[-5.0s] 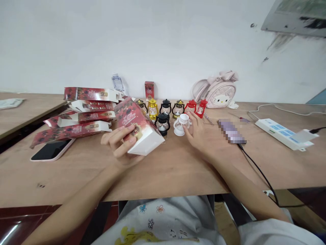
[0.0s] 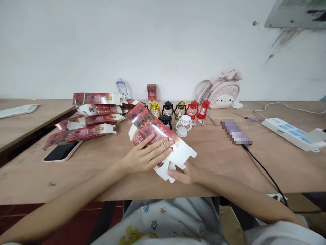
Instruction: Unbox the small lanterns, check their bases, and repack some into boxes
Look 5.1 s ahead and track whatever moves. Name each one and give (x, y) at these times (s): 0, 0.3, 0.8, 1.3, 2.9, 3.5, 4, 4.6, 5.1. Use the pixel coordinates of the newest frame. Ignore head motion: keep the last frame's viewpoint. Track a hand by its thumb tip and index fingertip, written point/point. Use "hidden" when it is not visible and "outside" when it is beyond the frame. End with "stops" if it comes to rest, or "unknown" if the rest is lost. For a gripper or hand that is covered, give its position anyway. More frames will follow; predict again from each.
red printed cardboard lantern box: (158, 140) (150, 141) (106, 150) hidden (78, 121) stops
small white lantern: (183, 126) (183, 126) (183, 126) (183, 126) (173, 143) (178, 149) (176, 147) stops
left hand: (160, 157)/(171, 150) (155, 155)/(169, 150) (111, 156)/(124, 147) unknown

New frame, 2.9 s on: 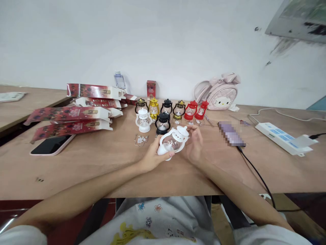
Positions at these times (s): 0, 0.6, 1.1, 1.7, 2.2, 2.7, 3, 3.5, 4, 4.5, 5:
small white lantern: (172, 142) (177, 148) (174, 146) (174, 149) (173, 147) (172, 146) (172, 146) (172, 148) (175, 147) (174, 147) (173, 143)
thin wire lantern handle: hidden hidden hidden hidden hidden hidden hidden hidden (188, 135) (187, 132) (186, 129)
left hand: (174, 152)/(169, 139) (174, 157)/(170, 146) (176, 156)/(177, 146) (173, 163)/(179, 149) (172, 159)/(178, 146) (168, 156)/(176, 145) (169, 157)/(177, 146) (168, 161)/(176, 148) (174, 154)/(180, 145) (174, 155)/(179, 146) (176, 151)/(177, 140)

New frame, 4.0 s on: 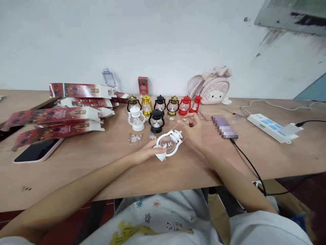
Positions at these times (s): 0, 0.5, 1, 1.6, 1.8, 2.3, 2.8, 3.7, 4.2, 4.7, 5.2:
small white lantern: (168, 144) (168, 144) (166, 140) (161, 136) (161, 135) (162, 135) (163, 135) (174, 155) (174, 151) (165, 144) (156, 137)
thin wire lantern handle: (182, 131) (181, 128) (179, 125) (171, 135) (171, 134) (174, 131) hidden hidden hidden hidden hidden
left hand: (169, 151)/(174, 142) (169, 152)/(173, 142) (170, 147)/(171, 137) (164, 146)/(161, 130) (163, 144)/(160, 128) (162, 145)/(161, 126) (162, 144)/(161, 127) (169, 164)/(170, 146) (169, 159)/(171, 144) (166, 151)/(161, 140) (158, 142)/(157, 136)
right hand: (178, 120)/(185, 120) (174, 124)/(179, 130) (181, 122)/(180, 120) (170, 138)/(170, 145) (169, 138)/(169, 145) (176, 132)/(179, 142) (177, 132)/(178, 141) (178, 124)/(177, 132) (171, 132)/(172, 133) (175, 130)/(173, 130) (165, 146)/(167, 141)

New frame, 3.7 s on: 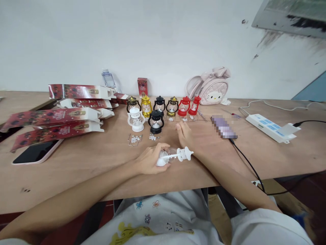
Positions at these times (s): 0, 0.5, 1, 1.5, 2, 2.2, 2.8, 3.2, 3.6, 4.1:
small white lantern: (173, 156) (174, 152) (165, 145) (156, 137) (157, 145) (157, 145) (156, 141) stops
left hand: (168, 164)/(170, 146) (169, 159)/(170, 145) (166, 152)/(160, 140) (158, 143)/(156, 136) (160, 143)/(160, 140) (160, 142)/(159, 140) (153, 142)/(156, 138) (154, 143)/(156, 138) (158, 142)/(157, 138) (156, 140)/(156, 138)
right hand: (177, 124)/(176, 132) (170, 133)/(172, 134) (174, 130)/(173, 130) (165, 147)/(166, 142) (162, 147)/(161, 147) (163, 144)/(162, 145) (172, 132)/(173, 133) (169, 134)/(168, 135) (159, 146)/(159, 144) (159, 145)/(159, 145)

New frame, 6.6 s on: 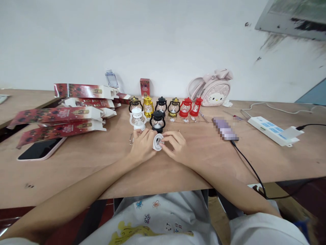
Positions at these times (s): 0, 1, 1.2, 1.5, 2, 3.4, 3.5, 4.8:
left hand: (158, 140)/(158, 138) (158, 140)/(158, 139) (158, 141)/(158, 139) (158, 141)/(158, 139) (157, 141)/(158, 139) (155, 141)/(157, 137) (156, 140)/(158, 137) (160, 142)/(166, 142)
right hand: (162, 144)/(162, 143) (163, 144)/(160, 144) (163, 144)/(161, 144) (163, 144)/(161, 143) (162, 143)/(160, 143) (169, 134)/(167, 138) (165, 137)/(162, 142) (180, 130)/(179, 127)

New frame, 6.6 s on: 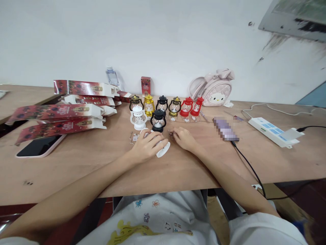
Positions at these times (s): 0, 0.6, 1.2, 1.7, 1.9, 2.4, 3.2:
small white lantern: (160, 146) (161, 146) (168, 151) (184, 117) (177, 116) (173, 119) hidden
left hand: (162, 142)/(166, 141) (162, 142)/(166, 141) (170, 160)/(177, 165) (168, 158)/(174, 153) (168, 158)/(174, 153) (168, 158)/(173, 153) (171, 163)/(173, 157)
right hand: (175, 134)/(170, 133) (170, 139)/(168, 134) (167, 143)/(160, 135) (183, 114)/(187, 105) (176, 115)/(178, 106) (175, 108)/(174, 102) (146, 88)/(145, 78)

